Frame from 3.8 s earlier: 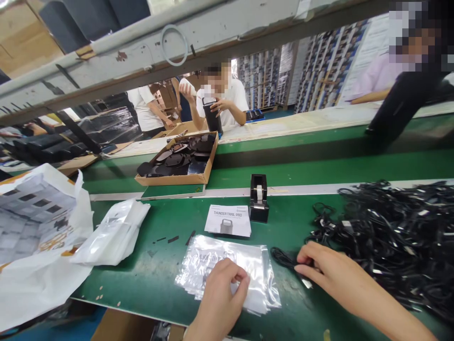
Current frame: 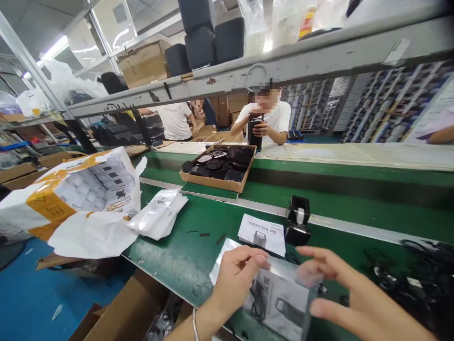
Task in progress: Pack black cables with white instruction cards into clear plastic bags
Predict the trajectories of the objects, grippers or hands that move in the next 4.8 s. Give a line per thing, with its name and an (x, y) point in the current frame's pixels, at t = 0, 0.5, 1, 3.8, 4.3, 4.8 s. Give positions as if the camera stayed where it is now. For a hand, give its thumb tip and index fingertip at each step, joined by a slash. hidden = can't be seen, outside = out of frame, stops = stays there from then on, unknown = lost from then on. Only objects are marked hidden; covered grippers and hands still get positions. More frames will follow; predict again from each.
clear plastic bag: (278, 298) (289, 298) (290, 287) hidden hidden hidden
white instruction card: (280, 305) (294, 306) (297, 292) hidden hidden hidden
coiled black cable: (258, 298) (272, 305) (278, 293) hidden hidden hidden
clear plastic bag: hidden hidden hidden (264, 283) (262, 280) (258, 273)
left hand: (263, 252)/(269, 258) (273, 267)/(275, 274) (275, 255)/(269, 267) (271, 290)/(275, 300) (272, 297)/(275, 291) (281, 302)/(288, 306)
right hand: (305, 287)/(295, 256) (306, 277)/(298, 283) (315, 231)/(314, 232) unknown

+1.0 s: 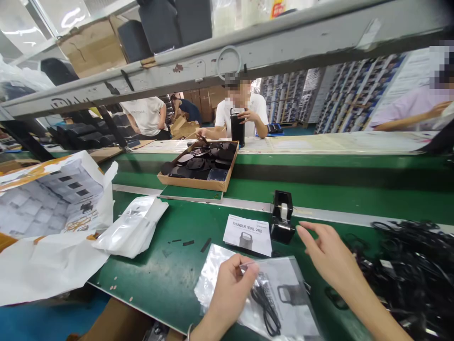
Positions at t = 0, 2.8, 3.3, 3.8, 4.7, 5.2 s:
clear plastic bag: hidden (252, 292) (250, 289) (245, 283) (252, 290) (236, 257)
white instruction card: hidden hidden hidden (277, 308) (247, 279) (235, 263)
coiled black cable: (292, 266) (292, 266) (292, 266) (292, 266) (295, 306) (229, 286)
left hand: (261, 264)/(256, 275) (259, 299)/(264, 309) (261, 307)/(264, 299) (270, 313)/(277, 317) (268, 299)/(271, 307) (220, 232)/(220, 226)

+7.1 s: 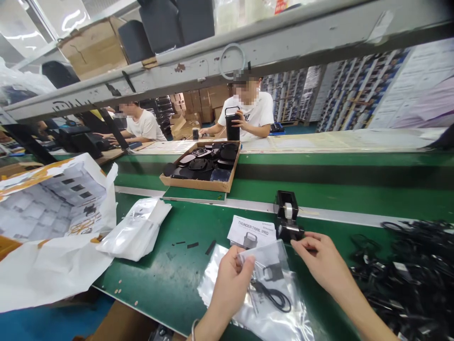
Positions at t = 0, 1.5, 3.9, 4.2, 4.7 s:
clear plastic bag: hidden (254, 298) (257, 294) (263, 292) (262, 292)
white instruction card: hidden (253, 236) (294, 320) (245, 278) (245, 278)
right hand: (294, 242)/(299, 254) (275, 255)/(263, 243) (304, 319)/(307, 340) (336, 299)/(310, 289) (333, 295)/(322, 284)

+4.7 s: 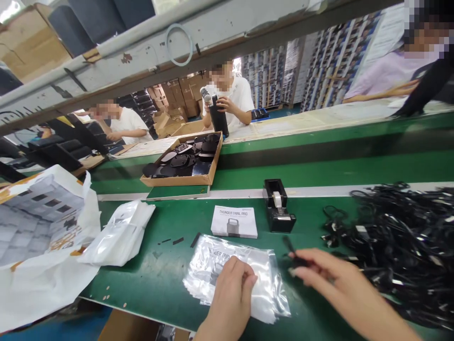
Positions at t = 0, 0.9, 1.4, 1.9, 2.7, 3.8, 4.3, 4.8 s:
clear plastic bag: (238, 275) (229, 277) (223, 263) (247, 275) (245, 272) (251, 274) (249, 269) (251, 266)
white instruction card: (227, 265) (227, 265) (239, 265) (255, 276) (255, 275) (261, 274) (260, 268) (260, 266)
coiled black cable: (294, 256) (247, 270) (224, 280) (236, 280) (235, 282) (247, 282) (246, 276) (249, 272)
left hand: (248, 275)/(254, 285) (246, 266)/(251, 277) (217, 266)/(228, 221) (232, 242)/(240, 250) (232, 238)/(229, 242) (240, 243)/(236, 255) (235, 242)/(236, 251) (236, 247)/(240, 257)
right hand: (298, 265)/(290, 257) (253, 276)/(240, 267) (230, 262)/(244, 275) (270, 256)/(275, 262) (258, 250)/(256, 251) (288, 211)/(290, 217) (276, 221)/(278, 229) (259, 252)/(269, 237)

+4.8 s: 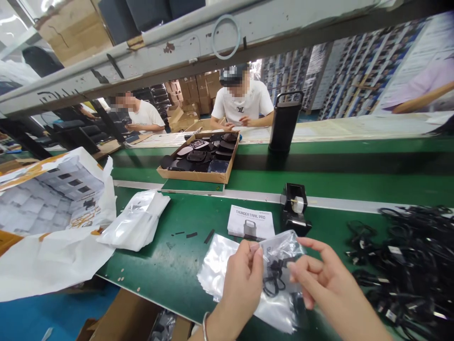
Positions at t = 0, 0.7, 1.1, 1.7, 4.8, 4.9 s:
clear plastic bag: (278, 270) (258, 275) (208, 301) hidden hidden hidden
white instruction card: (279, 271) (262, 275) (213, 301) hidden hidden hidden
coiled black cable: (275, 277) (254, 289) (195, 311) hidden hidden hidden
clear plastic bag: hidden hidden (252, 291) (252, 291) (257, 280) (256, 280)
white instruction card: hidden hidden (242, 225) (241, 225) (242, 268) (242, 268)
left hand: (260, 248)/(263, 259) (238, 244)/(237, 253) (183, 264)/(181, 275) (158, 304)/(162, 302) (276, 290)/(283, 299) (277, 290)/(284, 298)
right hand: (291, 257)/(296, 243) (281, 287)/(287, 280) (257, 232)/(252, 230) (257, 232)/(251, 227) unknown

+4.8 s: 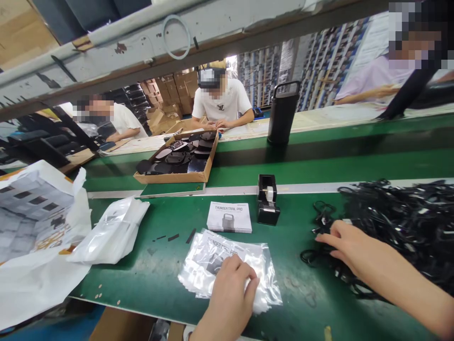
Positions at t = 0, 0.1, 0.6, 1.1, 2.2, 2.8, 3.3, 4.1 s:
clear plastic bag: (231, 270) (230, 270) (230, 271) (223, 273) (236, 266) (239, 261) (242, 267) (235, 257)
white instruction card: (220, 260) (220, 260) (220, 260) (220, 260) (246, 269) (250, 266) (255, 268) (246, 254)
coiled black cable: (316, 257) (316, 256) (270, 273) (236, 269) (218, 269) (227, 271) (230, 276) (228, 264)
left hand: (250, 277)/(256, 283) (251, 276)/(257, 282) (246, 267)/(251, 275) (241, 257)/(245, 264) (225, 232)/(229, 242) (235, 241)/(234, 241) (231, 241)/(229, 233) (226, 234)/(227, 241)

